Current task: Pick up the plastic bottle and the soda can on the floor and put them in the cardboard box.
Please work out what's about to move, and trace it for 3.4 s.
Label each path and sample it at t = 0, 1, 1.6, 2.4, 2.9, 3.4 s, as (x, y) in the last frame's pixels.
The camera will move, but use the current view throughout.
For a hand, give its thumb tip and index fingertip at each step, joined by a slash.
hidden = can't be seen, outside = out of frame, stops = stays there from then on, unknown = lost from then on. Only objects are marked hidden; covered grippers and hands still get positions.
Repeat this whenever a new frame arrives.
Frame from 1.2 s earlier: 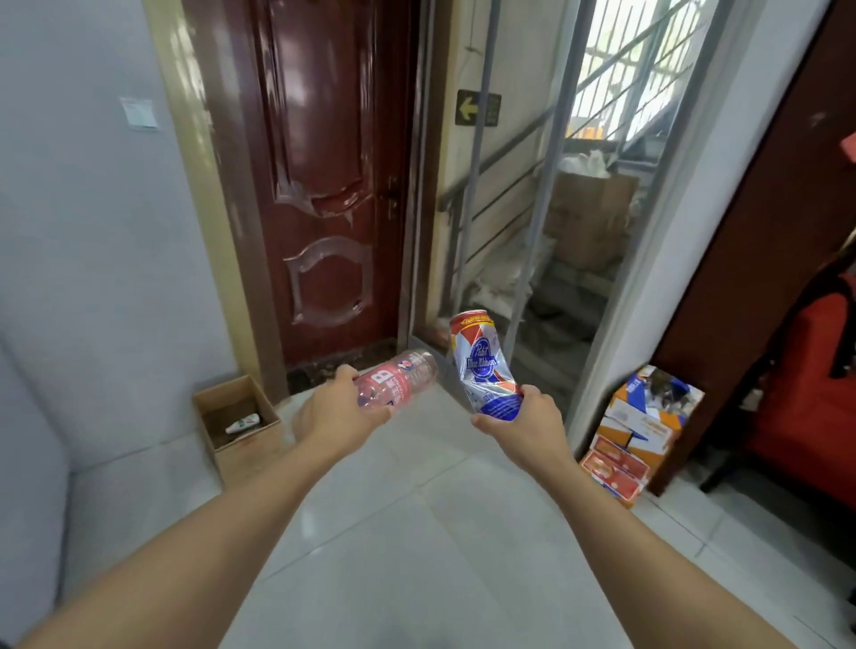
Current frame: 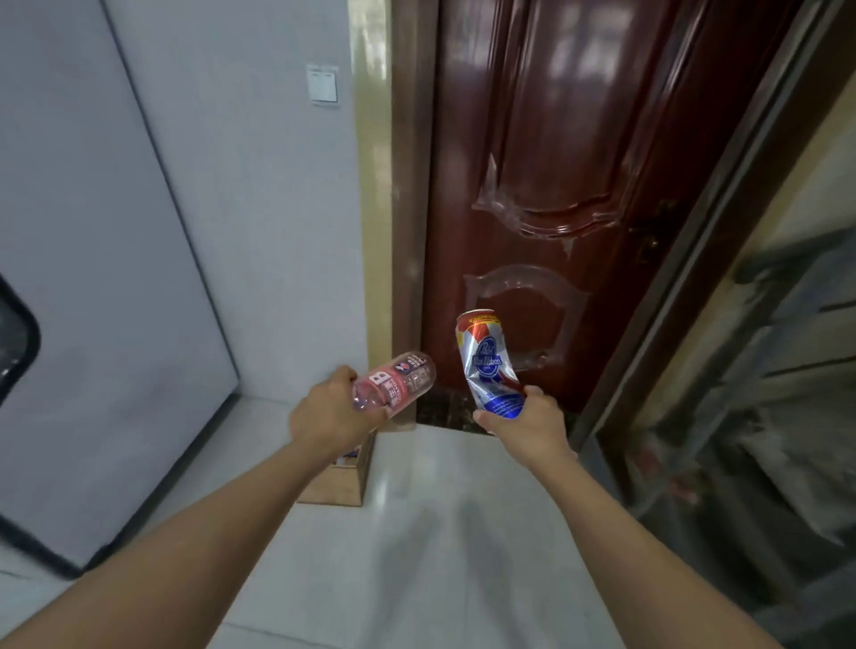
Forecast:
clear plastic bottle with pink label: (393, 383) (384, 289) (315, 312) (319, 379) (328, 435) (331, 442)
dented blue, silver and red can: (488, 364) (421, 259) (342, 287) (335, 357) (337, 413) (339, 429)
left hand: (389, 407)/(357, 381) (393, 296)/(360, 297) (325, 316)/(298, 325) (332, 376)/(322, 393) (338, 431)/(328, 448) (343, 439)/(334, 454)
right hand: (474, 410)/(520, 388) (433, 281)/(439, 268) (357, 301)/(359, 291) (349, 363)/(351, 358) (348, 417)/(350, 410) (350, 435)/(351, 425)

